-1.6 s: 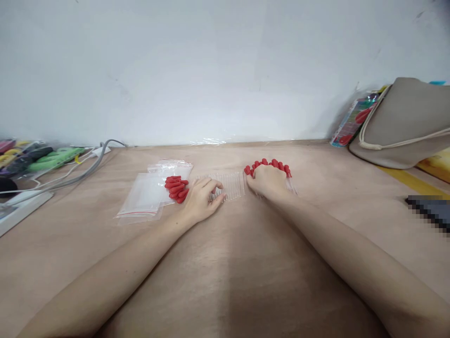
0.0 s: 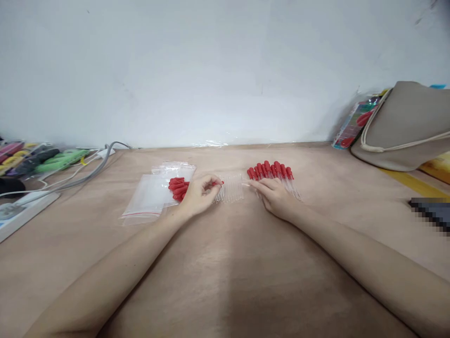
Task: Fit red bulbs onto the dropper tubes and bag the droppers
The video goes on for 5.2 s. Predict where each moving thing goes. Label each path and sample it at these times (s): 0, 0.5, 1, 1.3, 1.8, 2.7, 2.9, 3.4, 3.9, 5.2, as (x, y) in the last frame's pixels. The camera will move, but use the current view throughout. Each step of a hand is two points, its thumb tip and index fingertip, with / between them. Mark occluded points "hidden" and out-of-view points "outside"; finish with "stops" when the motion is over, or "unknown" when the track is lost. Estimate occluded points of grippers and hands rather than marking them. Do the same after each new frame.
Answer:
red rubber bulb: (220, 183) (228, 192) (229, 195) (231, 200) (231, 201) (249, 172) (251, 174) (251, 173) hidden hidden
clear dropper tube: (248, 185) (242, 192) (243, 196) (243, 200) (243, 200) (257, 185) (258, 187) hidden hidden hidden
stack of clear zip bags: (157, 192) (157, 192) (157, 192) (157, 192) (157, 192) (157, 192) (157, 192) (157, 192) (157, 189) (175, 184)
left hand: (221, 185)/(222, 185) (231, 196)/(232, 191) (233, 198)/(236, 192) (233, 203)/(236, 199) (234, 205)/(236, 201) (224, 196)/(222, 180) (226, 197)/(225, 187) (212, 178)/(210, 174) (181, 211)/(189, 176) (203, 183)/(206, 182)
right hand: (260, 189)/(250, 182) (249, 196)/(245, 193) (246, 198)/(242, 197) (248, 200)/(243, 200) (245, 200)/(244, 203) (255, 184)/(257, 191) (259, 175)/(265, 184) (251, 176)/(258, 184) (243, 182)/(248, 187) (249, 186)/(250, 189)

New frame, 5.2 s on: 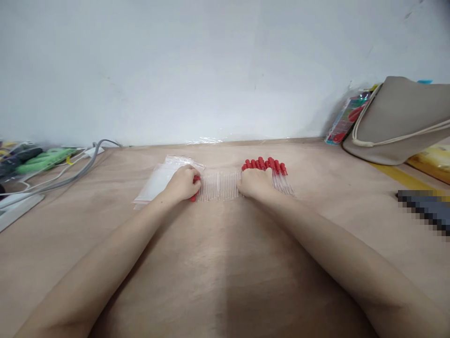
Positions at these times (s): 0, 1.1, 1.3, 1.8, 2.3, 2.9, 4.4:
red rubber bulb: (196, 179) (222, 192) (222, 193) (224, 192) (227, 198) (225, 200) (245, 170)
clear dropper tube: (240, 182) (251, 184) (247, 190) (243, 192) (242, 199) (242, 198) (253, 184)
left hand: (197, 181)/(200, 180) (227, 195)/(219, 192) (228, 196)/(222, 190) (228, 195)/(229, 192) (230, 200)/(234, 201) (233, 202)/(233, 200) (226, 198)/(228, 195)
right hand: (244, 183)/(245, 186) (254, 190)/(245, 181) (252, 193)/(245, 190) (248, 197)/(243, 196) (247, 198)/(242, 201) (241, 197)/(240, 200) (249, 172)/(256, 178)

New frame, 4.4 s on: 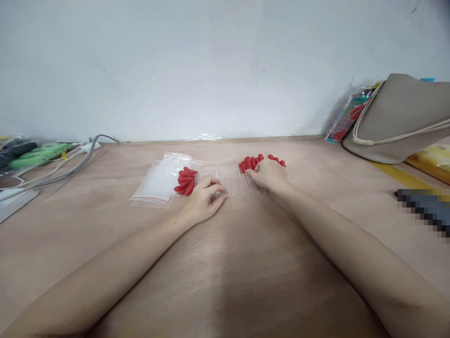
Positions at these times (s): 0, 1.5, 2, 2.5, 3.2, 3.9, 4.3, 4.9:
red rubber bulb: hidden (192, 171) (191, 172) (198, 167) (221, 183) (222, 195) (223, 198) (235, 165)
clear dropper tube: hidden (251, 172) (251, 171) (251, 168) (238, 184) (238, 194) (237, 197) (247, 178)
left hand: (225, 195)/(227, 193) (189, 171)/(189, 170) (199, 175)/(193, 180) (207, 168)/(205, 169) (225, 185)/(227, 185) (227, 198)/(227, 197) (229, 202)/(230, 200) (219, 190)/(222, 180)
right hand: (249, 170)/(255, 175) (257, 176)/(260, 177) (258, 176)/(260, 175) (259, 174)/(253, 167) (244, 187)/(239, 187) (242, 194)/(240, 197) (238, 195)/(243, 204) (249, 181)/(249, 190)

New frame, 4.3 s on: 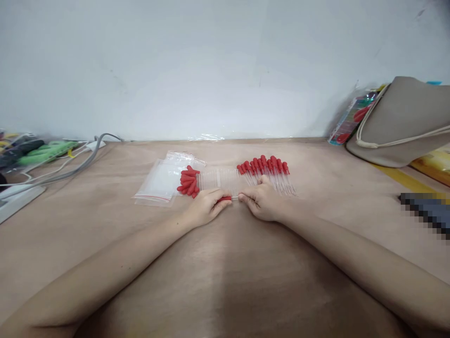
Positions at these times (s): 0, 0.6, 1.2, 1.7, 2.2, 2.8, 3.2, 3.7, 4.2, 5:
red rubber bulb: (225, 198) (237, 166) (240, 169) stops
clear dropper tube: (239, 197) (249, 179) hidden hidden hidden hidden hidden hidden hidden hidden
red rubber bulb: hidden hidden hidden hidden (182, 170) (207, 180) (226, 188) (225, 190) (225, 198) (232, 189)
clear dropper tube: hidden hidden hidden hidden (236, 181) (252, 173) (245, 189) (242, 194) (242, 197) (247, 192)
left hand: (231, 202)/(231, 200) (221, 190)/(224, 180) (210, 178)/(217, 174) (189, 163)/(186, 165) (193, 171)/(190, 173) unknown
right hand: (240, 196)/(245, 205) (251, 182)/(251, 191) (254, 172)/(259, 180) (241, 179)/(243, 180) (239, 178)/(242, 180) (256, 181)/(251, 176) (250, 193)/(248, 192) (247, 198)/(245, 200) (246, 197)/(243, 199) (248, 190)/(250, 195)

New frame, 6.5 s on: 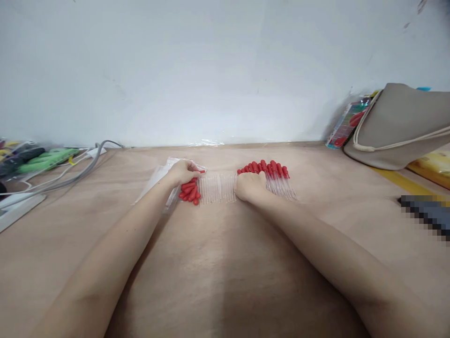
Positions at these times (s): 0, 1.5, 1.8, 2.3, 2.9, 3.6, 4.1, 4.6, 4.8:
red rubber bulb: (199, 172) (221, 200) (222, 205) (220, 210) (220, 209) (264, 169) hidden hidden hidden
clear dropper tube: (237, 185) (238, 204) (238, 206) (237, 207) (235, 209) (272, 184) hidden hidden hidden
left hand: (200, 173)/(198, 172) (228, 204)/(227, 200) (228, 209)/(230, 208) (230, 212)/(229, 210) (229, 212)/(228, 209) (222, 204)/(223, 194) (195, 171)/(190, 177) (193, 174)/(188, 179) (194, 178)/(190, 179)
right hand: (240, 185)/(240, 189) (243, 210)/(240, 208) (245, 210)/(240, 210) (243, 206)/(239, 209) (234, 206)/(237, 216) (263, 171)/(269, 180) (244, 179)/(250, 187) (233, 183)/(238, 184) (232, 182)/(237, 186)

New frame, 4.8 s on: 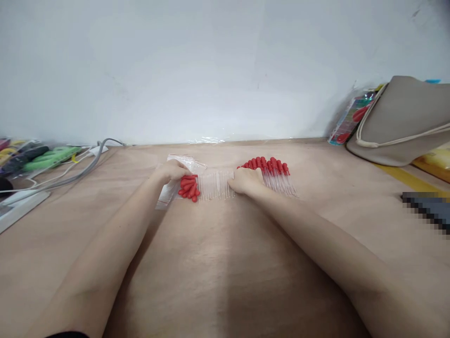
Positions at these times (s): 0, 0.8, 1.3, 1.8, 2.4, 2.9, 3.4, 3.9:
red rubber bulb: (188, 177) (223, 196) (223, 197) (225, 201) (222, 202) (237, 177) (241, 171) (241, 167)
clear dropper tube: (231, 184) (246, 192) (241, 199) (240, 201) (238, 202) (250, 187) (250, 184) hidden
left hand: (194, 176)/(190, 176) (223, 200)/(228, 195) (228, 201)/(229, 198) (229, 203)/(232, 204) (230, 204)/(232, 203) (226, 199)/(227, 184) (227, 203)/(229, 202) (216, 182)/(211, 185)
right hand: (232, 179)/(237, 183) (251, 197)/(246, 195) (245, 202)/(241, 202) (244, 201)/(240, 204) (237, 200)/(241, 208) (250, 187)/(250, 194) (245, 168)/(251, 176) (234, 179)/(241, 184)

